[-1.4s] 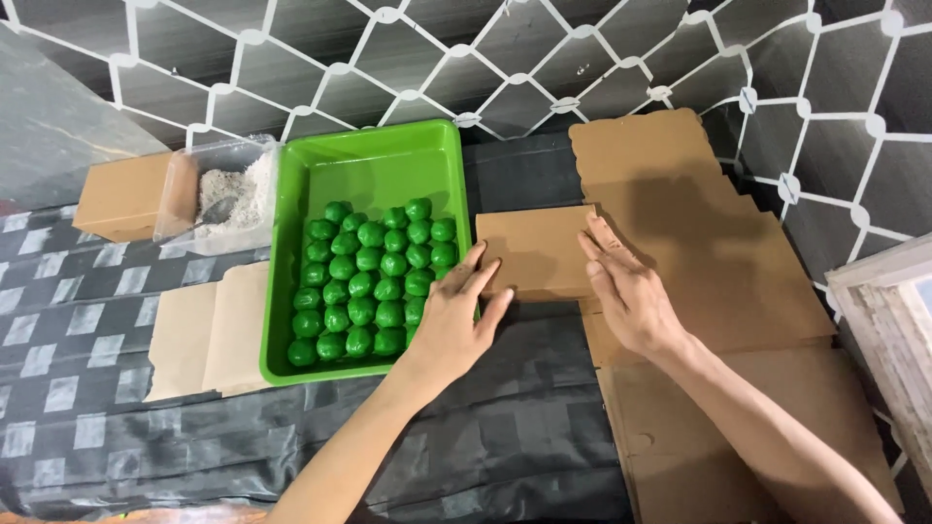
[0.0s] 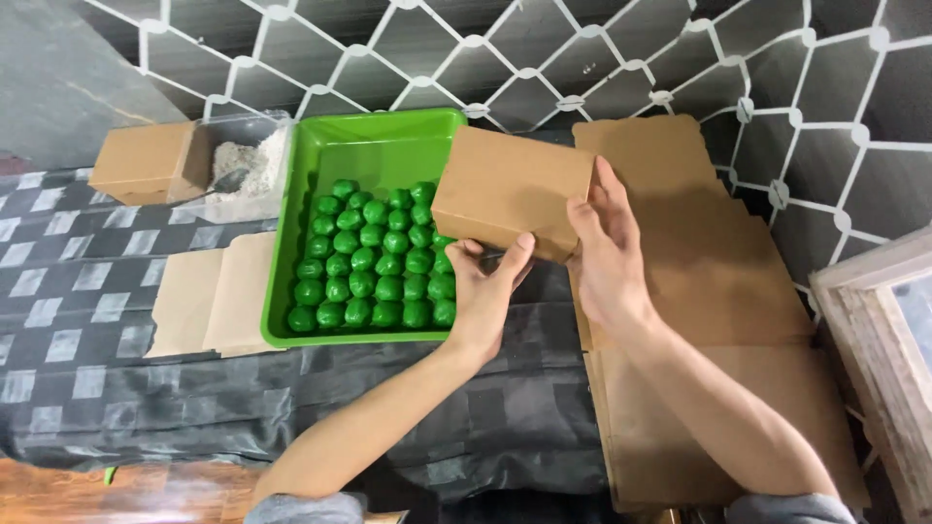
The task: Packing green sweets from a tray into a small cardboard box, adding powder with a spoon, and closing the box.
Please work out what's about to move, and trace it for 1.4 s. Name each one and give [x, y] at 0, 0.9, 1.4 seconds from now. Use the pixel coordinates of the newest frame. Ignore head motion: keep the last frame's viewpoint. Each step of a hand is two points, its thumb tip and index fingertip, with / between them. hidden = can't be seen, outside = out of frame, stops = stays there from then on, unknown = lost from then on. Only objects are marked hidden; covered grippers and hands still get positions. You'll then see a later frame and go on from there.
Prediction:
small closed brown cardboard box: [513, 192] [236, 135] [37, 160]
left hand: [534, 232]/[484, 245] [205, 183]/[217, 182] [21, 152]/[23, 177]
right hand: [577, 197]/[601, 162] [585, 256]/[581, 228] [599, 264]/[587, 251]

